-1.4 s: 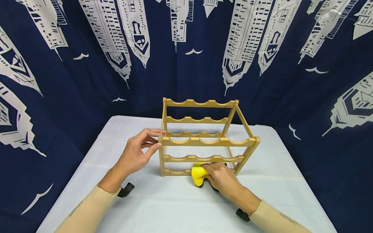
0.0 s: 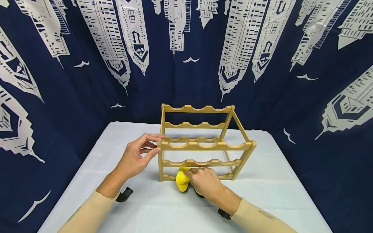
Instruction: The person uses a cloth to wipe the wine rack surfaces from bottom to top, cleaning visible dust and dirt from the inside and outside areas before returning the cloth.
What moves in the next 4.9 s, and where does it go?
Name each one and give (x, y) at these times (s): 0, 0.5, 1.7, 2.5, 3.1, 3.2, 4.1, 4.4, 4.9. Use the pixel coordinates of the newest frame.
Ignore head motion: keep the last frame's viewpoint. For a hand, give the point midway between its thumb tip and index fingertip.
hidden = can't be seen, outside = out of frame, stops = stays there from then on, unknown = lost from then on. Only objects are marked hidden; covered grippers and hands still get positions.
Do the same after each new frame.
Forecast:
yellow and black cleaning cloth: (184, 180) (183, 180) (169, 175) (167, 180) (170, 185) (174, 185) (254, 172) (268, 163) (260, 162)
left hand: (165, 146) (164, 145) (164, 145) (164, 145) (167, 145) (167, 144) (210, 144) (222, 145) (213, 139)
right hand: (192, 175) (187, 174) (174, 171) (171, 176) (174, 180) (178, 179) (261, 164) (278, 158) (268, 155)

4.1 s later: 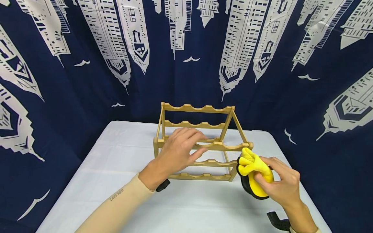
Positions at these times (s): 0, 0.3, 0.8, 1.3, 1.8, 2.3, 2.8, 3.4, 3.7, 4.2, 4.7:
yellow and black cleaning cloth: (254, 172) (268, 164) (260, 162) (236, 158) (229, 174) (224, 184) (227, 178) (234, 157) (229, 171) (223, 184) (240, 177)
wooden wine rack: (199, 141) (200, 141) (197, 136) (194, 136) stops
left hand: (210, 144) (222, 145) (213, 138) (208, 138) stops
right hand: (261, 165) (279, 158) (269, 155) (245, 150) (233, 165) (226, 178) (232, 169) (243, 150) (235, 162) (225, 178) (244, 168)

